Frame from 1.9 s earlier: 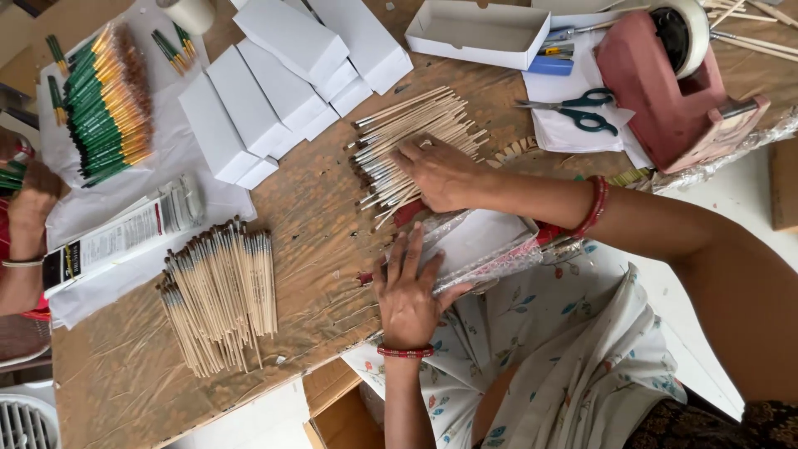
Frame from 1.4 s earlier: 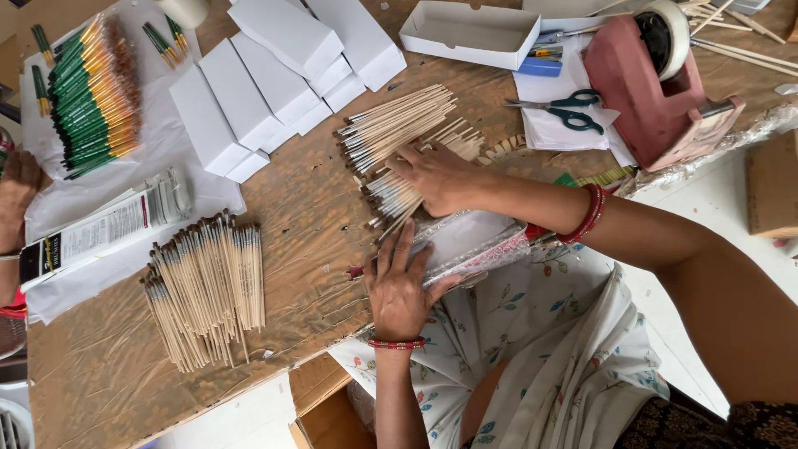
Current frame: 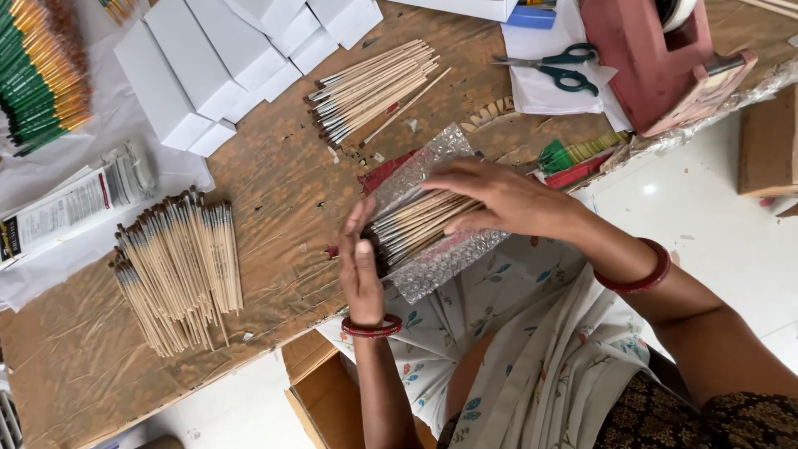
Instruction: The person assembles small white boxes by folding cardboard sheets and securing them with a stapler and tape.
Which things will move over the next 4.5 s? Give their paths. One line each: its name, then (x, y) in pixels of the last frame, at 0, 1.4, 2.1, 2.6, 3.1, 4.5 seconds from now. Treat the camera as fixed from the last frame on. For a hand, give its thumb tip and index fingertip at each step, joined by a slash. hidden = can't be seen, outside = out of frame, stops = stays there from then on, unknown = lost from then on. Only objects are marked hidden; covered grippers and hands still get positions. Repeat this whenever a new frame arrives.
white cardboard box tray: (424, 224) (451, 210) (433, 226) (445, 200) (446, 200) (421, 221)
bubble wrap sheet: (443, 261) (480, 247) (465, 265) (476, 240) (485, 225) (419, 268)
bunch of wooden paintbrushes: (421, 222) (466, 203) hidden hidden hidden hidden
bunch of wooden paintbrushes: (374, 90) (374, 90) (374, 90) (374, 90) (388, 87) (239, 314)
green-handled scissors: (556, 66) (545, 61) (502, 99) stops
white tissue paper sheet: hidden (528, 43) (436, 223) (459, 192) (462, 188) (409, 222)
left hand: (351, 252)/(351, 203) (442, 241)/(419, 199) (417, 254)/(410, 225) (436, 235)/(447, 204) (460, 234)/(450, 193) (276, 289)/(244, 288)
right hand: (448, 233)/(420, 185) (536, 61)/(533, 47) (483, 232)/(467, 219) (401, 135)/(369, 85) (390, 95)/(384, 90) (444, 268)/(420, 225)

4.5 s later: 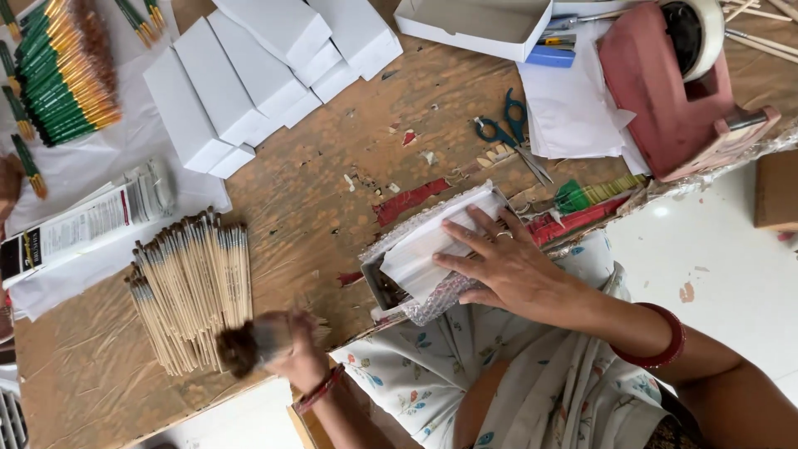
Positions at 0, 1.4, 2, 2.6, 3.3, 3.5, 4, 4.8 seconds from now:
white cardboard box lid: (473, 22) (473, 22) (473, 22) (473, 22) (473, 22) (473, 22) (473, 22) (461, 231)
white cardboard box tray: (439, 252) (464, 237) (452, 237) (431, 229) (455, 231) (471, 235) (461, 247) hidden
bubble wrap sheet: (436, 299) (483, 280) (472, 281) (441, 286) (476, 274) (491, 275) (468, 246) hidden
bunch of wooden paintbrushes: (259, 342) (485, 239) (463, 240) hidden hidden hidden hidden hidden
white tissue paper sheet: (567, 106) (568, 126) (554, 112) (427, 221) (469, 219) (489, 227) (479, 243) hidden
left hand: (296, 316)/(265, 316) (446, 276)/(445, 237) (440, 268)/(436, 225) (411, 260)/(398, 227) (435, 262)/(436, 248) (446, 304)/(442, 267) (429, 264)/(435, 239) (448, 277)/(441, 253)
right hand: (462, 299)/(438, 257) (551, 103)/(548, 95) (554, 86)/(556, 82) (428, 271)/(409, 263) (496, 239)/(488, 221) (547, 249)/(505, 230) (504, 231)/(480, 211) (516, 246)/(475, 195)

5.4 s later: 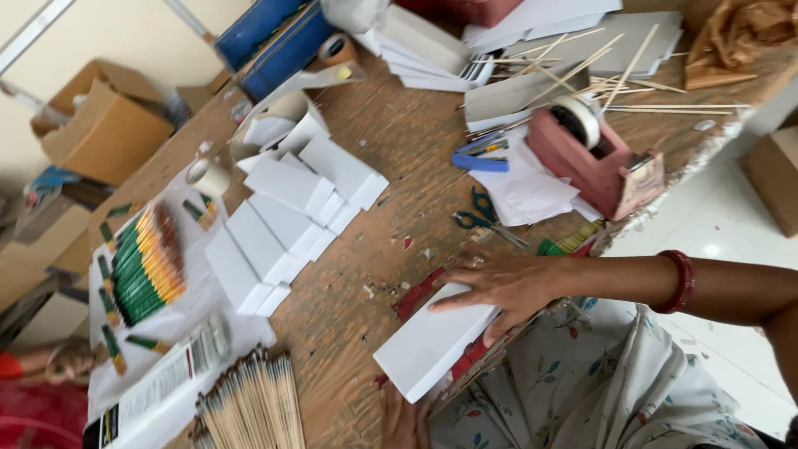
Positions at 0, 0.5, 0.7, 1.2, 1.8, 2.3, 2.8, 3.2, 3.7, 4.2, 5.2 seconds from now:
white cardboard box lid: (436, 337) (461, 295) (463, 299) (429, 331) (394, 330) (430, 283) (474, 261) (487, 280) (527, 275) (459, 304) (509, 268)
green-handled scissors: (487, 220) (487, 220) (487, 220) (487, 220) (461, 253) (481, 187) stops
right hand: (485, 347)/(428, 309) (430, 388)/(393, 367) (436, 397)/(399, 376) (497, 328)/(445, 273) (496, 249)/(503, 239) (568, 196)/(577, 181) (612, 173)/(610, 166) (625, 208)/(635, 208) (593, 278)/(596, 290) (534, 277)/(498, 237) (614, 184)/(622, 183)

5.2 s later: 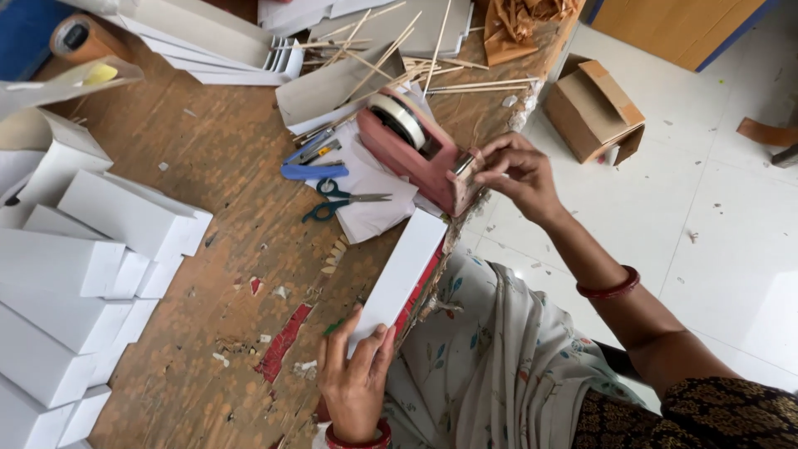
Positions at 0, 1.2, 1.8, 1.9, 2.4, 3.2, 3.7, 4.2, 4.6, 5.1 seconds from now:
white cardboard box lid: (398, 281) (386, 335) (345, 323) (348, 309) (361, 300) (369, 292) (399, 309) (360, 292) (348, 317) (390, 256)
left hand: (390, 334)/(380, 330) (395, 351)/(346, 315) (354, 340)/(334, 328) (352, 318)/(334, 311) (375, 307)/(351, 296) (381, 305)/(360, 296) (414, 372)/(398, 366) (363, 356)/(352, 301) (349, 345)/(285, 337) (378, 312)/(364, 315)
right hand: (479, 185)/(485, 183) (425, 360)/(390, 301) (456, 186)/(471, 150) (457, 179)/(466, 155) (476, 186)/(481, 184) (478, 184)/(482, 182) (461, 326)/(456, 325) (390, 293)/(408, 291) (397, 302)/(342, 279) (459, 160)/(471, 138)

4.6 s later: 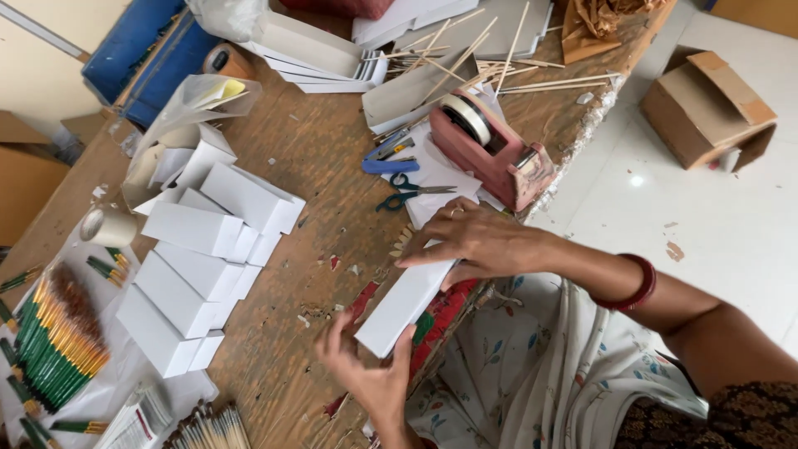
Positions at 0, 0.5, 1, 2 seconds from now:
white cardboard box lid: (405, 303) (446, 253) (445, 256) (437, 255)
left hand: (405, 325)/(352, 314) (434, 303)/(421, 305) (433, 303)/(423, 298) (422, 309)/(384, 288)
right hand: (451, 295)/(401, 270) (512, 163)/(525, 142) (526, 175)/(532, 175) (448, 284)/(447, 286)

